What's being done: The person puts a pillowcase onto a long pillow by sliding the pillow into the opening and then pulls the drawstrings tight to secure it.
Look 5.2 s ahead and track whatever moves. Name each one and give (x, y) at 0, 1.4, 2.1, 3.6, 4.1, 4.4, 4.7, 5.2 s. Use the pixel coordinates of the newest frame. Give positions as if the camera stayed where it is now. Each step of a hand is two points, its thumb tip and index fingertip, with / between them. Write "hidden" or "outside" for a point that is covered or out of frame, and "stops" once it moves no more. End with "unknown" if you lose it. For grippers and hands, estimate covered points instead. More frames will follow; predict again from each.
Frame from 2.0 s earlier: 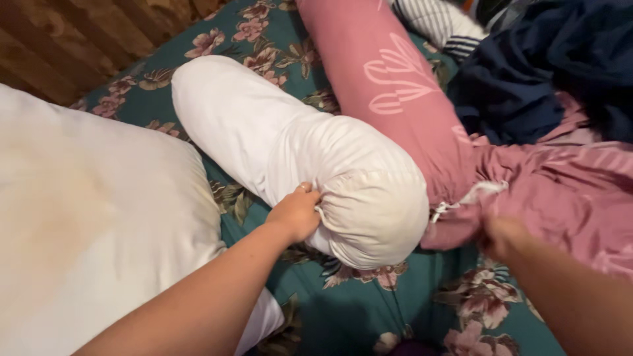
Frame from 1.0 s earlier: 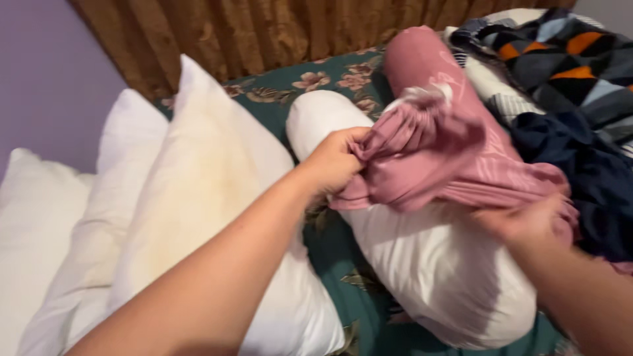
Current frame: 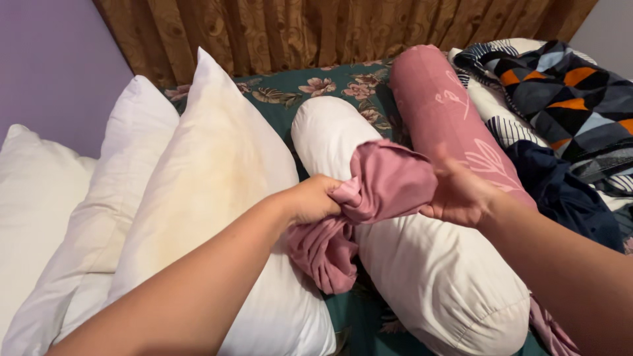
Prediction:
long white bolster pillow: (401, 237) (401, 237) (401, 237) (551, 204) (489, 277) (443, 272) (441, 269) (575, 237)
pink drawstring pillowcase: (356, 203) (347, 261) (323, 0) (332, 204) (365, 262) (336, 257) (315, 264) (379, 157)
left hand: (337, 214)/(358, 206) (338, 188)/(352, 187) outside (336, 142)/(347, 149) (345, 169)/(358, 175) (260, 146)/(282, 152) (264, 150)/(260, 136) (366, 24)/outside
right hand: (431, 157)/(402, 171) (366, 252)/(363, 212) outside outside (522, 248)/(533, 229) (396, 250)/(420, 188) (415, 234)/(423, 226) (597, 188)/(597, 161)

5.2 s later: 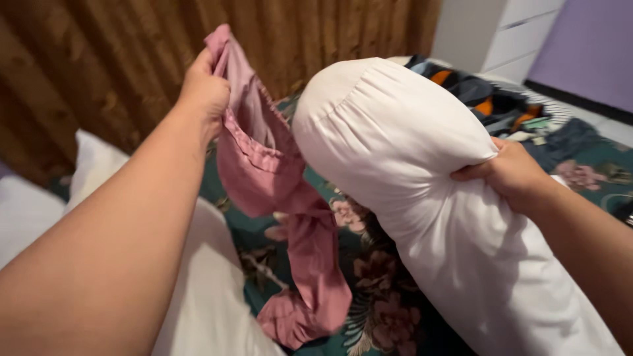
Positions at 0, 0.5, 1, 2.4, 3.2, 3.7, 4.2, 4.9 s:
long white bolster pillow: (460, 218) (389, 259) (399, 284) (352, 269) (396, 268) (389, 263) (368, 246) (362, 258)
pink drawstring pillowcase: (287, 198) (281, 274) (263, 216) (281, 291) (331, 161) (302, 163) (286, 135) (283, 176)
left hand: (231, 86)/(227, 28) (317, 177)/(316, 127) (275, 152)/(267, 119) (282, 164)/(294, 153) (365, 230)/(302, 199) (320, 241)/(302, 206) (285, 211)/(236, 172) (296, 232)/(287, 225)
right hand: (456, 175)/(449, 152) (403, 227)/(386, 162) (381, 214)/(356, 197) (325, 175)/(304, 154) (358, 160)/(370, 152) (369, 194)/(377, 139) (318, 174)/(325, 151) (325, 180)/(342, 151)

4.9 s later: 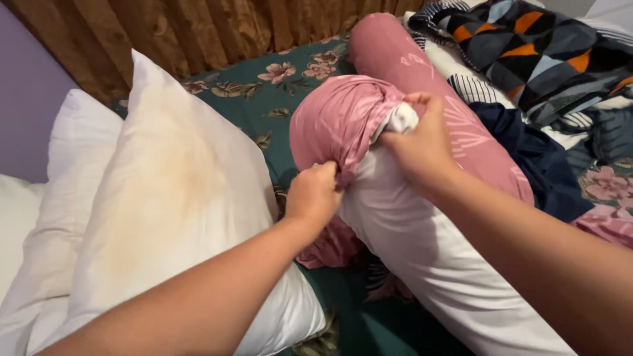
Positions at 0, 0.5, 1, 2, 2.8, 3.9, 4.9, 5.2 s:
long white bolster pillow: (430, 222) (440, 258) (463, 222) (407, 282) (403, 270) (436, 215) (452, 191) (444, 192)
pink drawstring pillowcase: (336, 124) (371, 149) (357, 142) (314, 194) (290, 206) (363, 79) (315, 59) (322, 52)
left hand: (341, 185)/(333, 177) (372, 204)/(370, 201) (361, 227)/(352, 218) (345, 126)/(338, 138) (331, 162)/(312, 149) (366, 161)/(340, 121) (361, 163)/(358, 139) (374, 177)/(358, 153)
right hand: (383, 133)/(407, 103) (413, 194)/(401, 183) (441, 107)/(455, 91) (344, 240)/(322, 210) (359, 216)/(340, 193) (422, 112)/(412, 106) (416, 61)/(441, 18) (412, 104)/(424, 58)

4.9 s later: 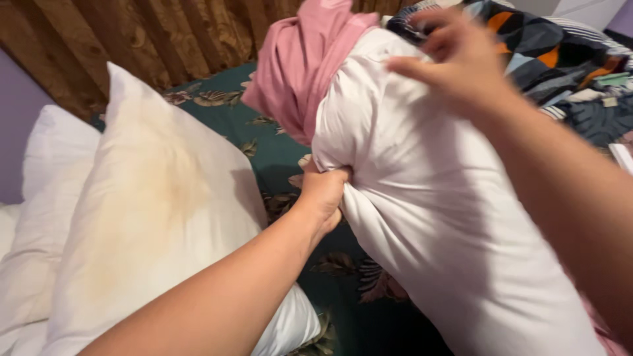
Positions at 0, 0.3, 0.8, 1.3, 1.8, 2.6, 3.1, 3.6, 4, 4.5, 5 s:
long white bolster pillow: (445, 198) (437, 199) (416, 210) (410, 213) (425, 192) (390, 228) (390, 240) (406, 227) (408, 212) (356, 246) (373, 244)
pink drawstring pillowcase: (302, 69) (308, 62) (331, 34) (317, 61) (368, 53) (307, 114) (282, 139) (302, 105) (295, 86) (273, 116) (258, 95)
left hand: (352, 172)/(348, 147) (366, 187)/(349, 161) (359, 64)/(350, 47) (377, 76)/(376, 65) (326, 144)/(315, 135) unknown
right hand: (402, 69)/(425, 25) (400, 112)/(411, 65) (374, 123)/(398, 69) (374, 130)/(378, 88) (408, 78)/(405, 77) (331, 134)/(345, 99) (351, 167)/(349, 135) (363, 126)/(383, 98) (392, 128)/(403, 78) (335, 191)/(342, 144) (323, 178)/(312, 133)

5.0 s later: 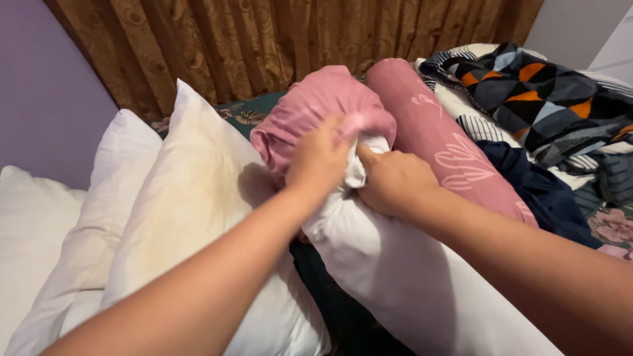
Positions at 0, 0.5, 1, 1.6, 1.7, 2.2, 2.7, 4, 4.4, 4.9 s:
long white bolster pillow: (401, 252) (411, 229) (427, 212) (411, 242) (405, 235) (404, 230) (385, 243) (406, 229) (416, 209) (439, 204)
pink drawstring pillowcase: (316, 114) (338, 123) (379, 98) (366, 97) (362, 91) (321, 137) (322, 127) (369, 119) (390, 104) (409, 97)
left hand: (357, 141)/(352, 123) (341, 186)/(342, 172) (352, 187)/(365, 171) (378, 193)/(328, 126) (355, 189)/(322, 144) (341, 227)/(343, 205) (343, 153)/(342, 131) (337, 162)/(338, 147) (335, 167)/(337, 146) (357, 191)/(367, 187)
right hand: (361, 189)/(355, 149) (376, 155)/(380, 145) (431, 111)/(417, 111) (369, 161)/(392, 132) (361, 173)/(372, 148) (387, 175)/(392, 136) (368, 190)/(376, 153) (359, 187)/(363, 167) (402, 163)/(409, 151) (381, 156)/(384, 146)

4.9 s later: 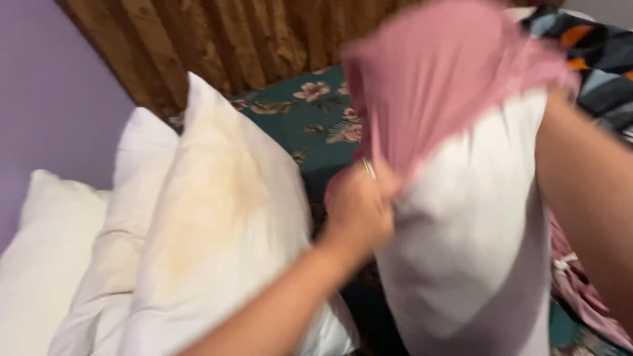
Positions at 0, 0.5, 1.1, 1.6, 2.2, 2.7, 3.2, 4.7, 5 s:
long white bolster pillow: (465, 198) (402, 233) (375, 254) (363, 269) (381, 275) (364, 299) (344, 294) (574, 211) (469, 205)
pink drawstring pillowcase: (435, 79) (389, 136) (324, 147) (311, 174) (318, 169) (322, 192) (315, 187) (453, 141) (402, 96)
left hand: (374, 186)/(385, 182) (382, 180)/(361, 155) (419, 162)/(415, 166) (342, 194)/(341, 189) (364, 212)/(365, 196) (359, 252)/(356, 226) (373, 234)/(361, 213) (551, 138)/(521, 160) (423, 134)/(414, 153)
right hand: (400, 145)/(403, 134) (400, 137)/(400, 128) (376, 158)/(385, 163) (342, 192)/(348, 180) (390, 192)/(387, 189) (372, 271)/(375, 266) (372, 292)/(379, 239) (551, 110)/(557, 106) (498, 171)/(508, 170)

